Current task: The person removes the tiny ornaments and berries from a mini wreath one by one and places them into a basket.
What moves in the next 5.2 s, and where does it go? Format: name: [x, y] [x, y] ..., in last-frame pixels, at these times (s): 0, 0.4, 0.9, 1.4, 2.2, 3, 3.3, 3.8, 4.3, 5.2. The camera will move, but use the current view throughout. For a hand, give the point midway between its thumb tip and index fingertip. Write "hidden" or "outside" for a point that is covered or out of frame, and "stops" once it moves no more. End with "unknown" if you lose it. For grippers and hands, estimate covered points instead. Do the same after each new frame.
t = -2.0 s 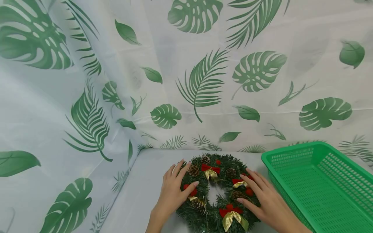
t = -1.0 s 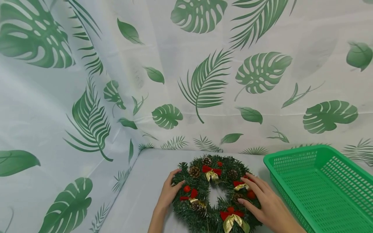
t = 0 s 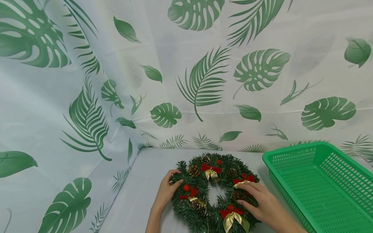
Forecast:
small brown pine cone: [237, 195] [238, 196] [239, 197] [239, 196] [239, 194] [260, 189] [265, 188] [272, 183] [280, 172] [291, 164]
right hand: [243, 194] [241, 197] [241, 198] [243, 196] [242, 193] [260, 189] [268, 188] [275, 183] [284, 175] [294, 166]

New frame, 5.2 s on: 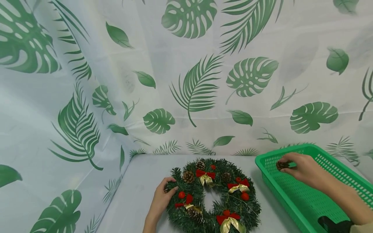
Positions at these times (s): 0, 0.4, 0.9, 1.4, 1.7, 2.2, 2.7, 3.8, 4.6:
small brown pine cone: [283, 166] [275, 172] [274, 173] [274, 173] [274, 173] [274, 172] [274, 172] hidden hidden
right hand: [286, 168] [280, 176] [276, 175] [275, 175] [274, 174] [275, 174] [275, 174] [275, 166] [257, 167]

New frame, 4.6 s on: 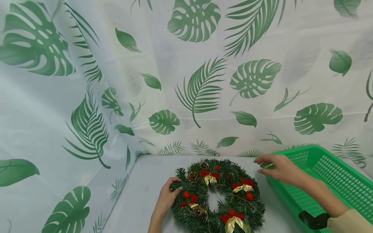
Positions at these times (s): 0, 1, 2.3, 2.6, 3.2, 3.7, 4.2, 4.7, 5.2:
small brown pine cone: [230, 177] [230, 177] [229, 175] [230, 175] [233, 172] [234, 171] [241, 172] [251, 169] [263, 169]
right hand: [260, 167] [241, 176] [233, 177] [233, 177] [232, 175] [234, 172] [243, 168] [254, 164] [267, 163]

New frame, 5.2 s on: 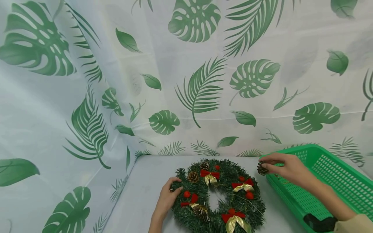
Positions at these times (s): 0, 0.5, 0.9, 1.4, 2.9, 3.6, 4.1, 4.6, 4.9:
small brown pine cone: [263, 168] [276, 166] [281, 169] [282, 170] [282, 174] stops
right hand: [267, 163] [281, 161] [285, 163] [285, 165] [286, 169] [288, 168] [284, 164] [275, 158] [264, 157]

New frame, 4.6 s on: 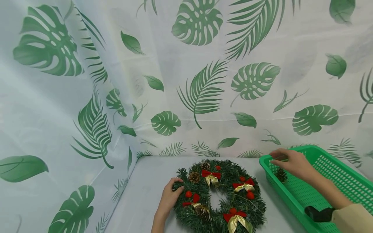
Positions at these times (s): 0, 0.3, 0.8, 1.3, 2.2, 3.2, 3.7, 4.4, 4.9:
small white-tipped pine cone: [205, 166] [205, 166] [205, 166] [205, 166] [205, 166] [205, 165] [206, 164] [216, 160] [231, 160]
right hand: [275, 158] [264, 157] [248, 158] [235, 159] [218, 162] [210, 164] [210, 164] [220, 158] [235, 158]

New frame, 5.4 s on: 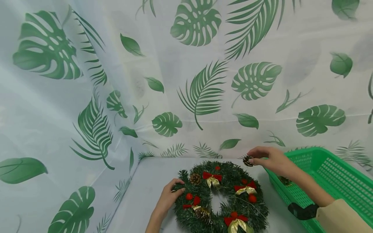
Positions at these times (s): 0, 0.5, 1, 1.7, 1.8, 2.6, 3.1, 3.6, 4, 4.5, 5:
small white-tipped pine cone: [248, 161] [264, 163] [276, 166] [292, 170] [293, 171] [296, 173] [294, 175] [295, 175] [295, 175] [295, 175] hidden
right hand: [254, 158] [268, 160] [280, 164] [298, 167] [298, 167] [301, 169] [299, 171] [303, 168] [298, 163] [291, 160] [280, 161]

